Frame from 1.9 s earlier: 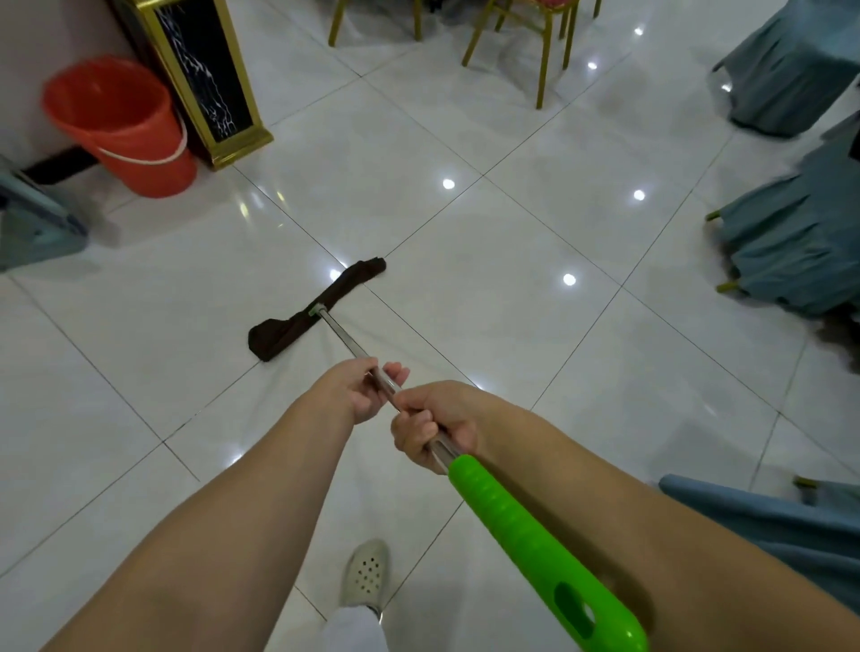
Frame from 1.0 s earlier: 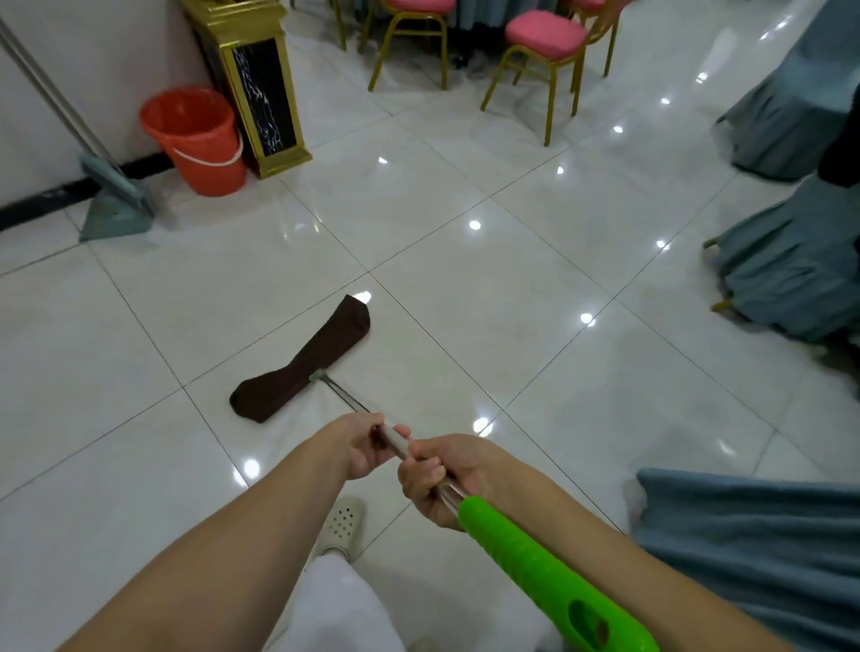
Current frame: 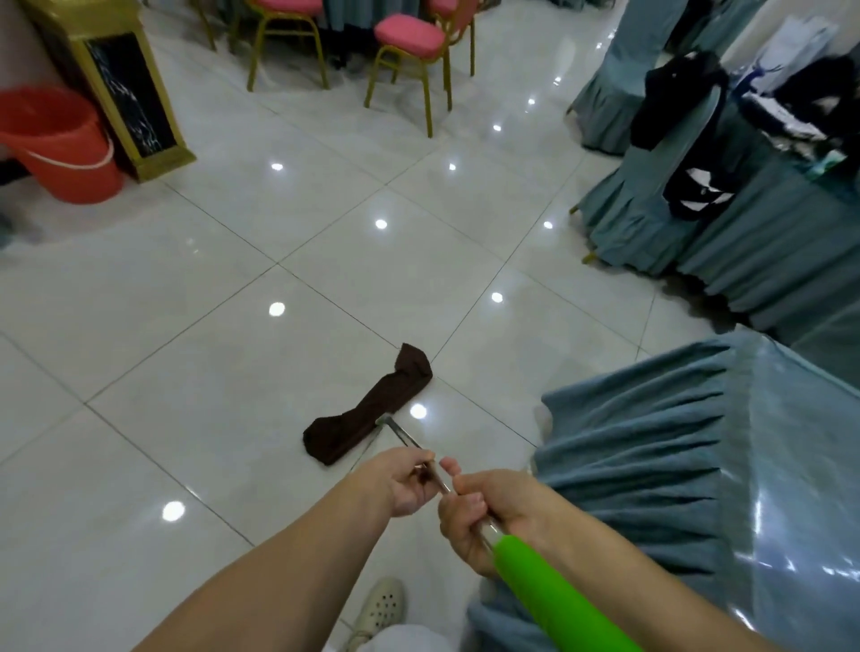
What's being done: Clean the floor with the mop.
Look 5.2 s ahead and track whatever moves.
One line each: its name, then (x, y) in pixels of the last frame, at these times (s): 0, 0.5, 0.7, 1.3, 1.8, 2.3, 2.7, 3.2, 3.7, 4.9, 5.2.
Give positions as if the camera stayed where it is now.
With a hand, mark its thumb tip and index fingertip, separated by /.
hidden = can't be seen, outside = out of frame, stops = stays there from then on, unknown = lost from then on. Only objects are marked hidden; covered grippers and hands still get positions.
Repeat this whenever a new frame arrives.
flat mop with green grip: (433, 467) (133, 548) outside outside outside outside outside outside outside outside outside
left hand: (436, 459)/(442, 468) (184, 515)/(190, 528) (75, 534)/(67, 550) outside outside outside outside outside outside outside outside
right hand: (449, 491)/(454, 458) (92, 606)/(103, 551) outside outside outside outside outside unknown

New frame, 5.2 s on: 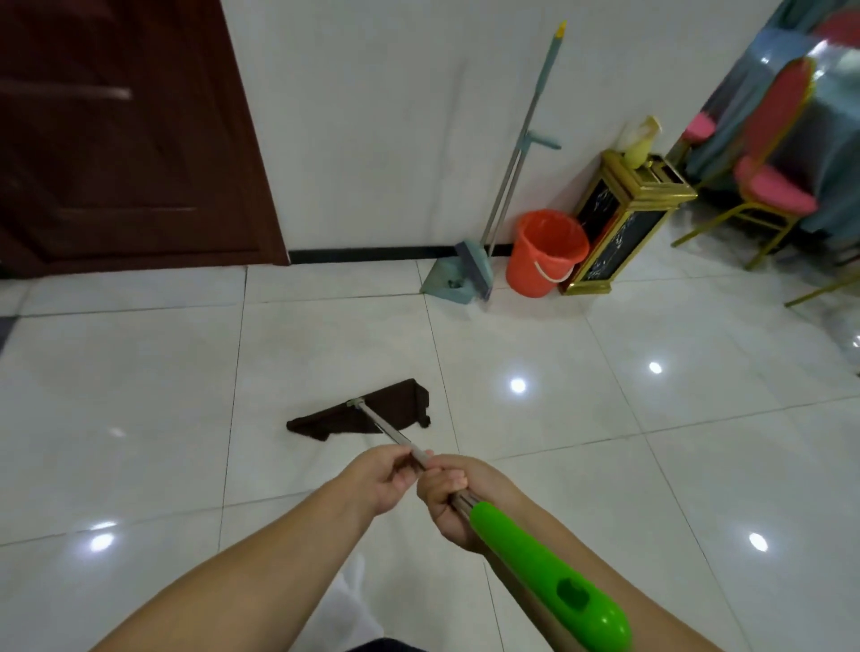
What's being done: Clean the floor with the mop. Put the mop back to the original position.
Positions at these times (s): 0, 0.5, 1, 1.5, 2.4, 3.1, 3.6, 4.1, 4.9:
flat mop with green grip: (410, 449) (371, 320) (379, 228) (387, 181) (356, 134) (329, 68) (329, 77) (349, 111) (349, 111)
left hand: (408, 455)/(421, 456) (361, 304)/(368, 299) (377, 206)/(382, 200) (385, 149)/(392, 145) (340, 92)/(337, 87) (323, 47)/(323, 51) (322, 42)/(324, 49) (331, 40)/(323, 25) (477, 71)/(480, 67)
right hand: (425, 463)/(432, 456) (359, 269)/(356, 266) (380, 160)/(376, 163) (397, 117)/(395, 112) (346, 31)/(341, 32) outside (317, 1)/outside (360, 47)/(360, 45) (509, 103)/(505, 94)

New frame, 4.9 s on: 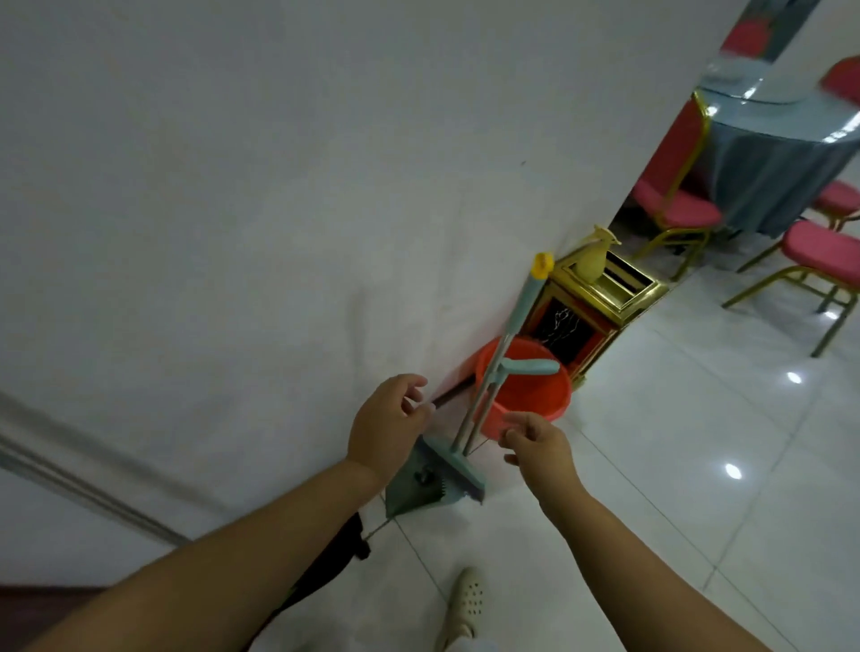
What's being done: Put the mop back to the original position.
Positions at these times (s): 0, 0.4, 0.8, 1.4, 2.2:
teal broom and dustpan set: (486, 393) (486, 393) (484, 384) (486, 363) (486, 356)
left hand: (429, 402)/(427, 381) (542, 312)/(520, 286) (546, 292)/(543, 286) (552, 264)/(535, 262) (541, 243)/(525, 222)
right hand: (511, 432)/(499, 421) (591, 389)/(580, 379) (569, 387)/(566, 375) (546, 338)/(545, 329) (565, 335)/(558, 324)

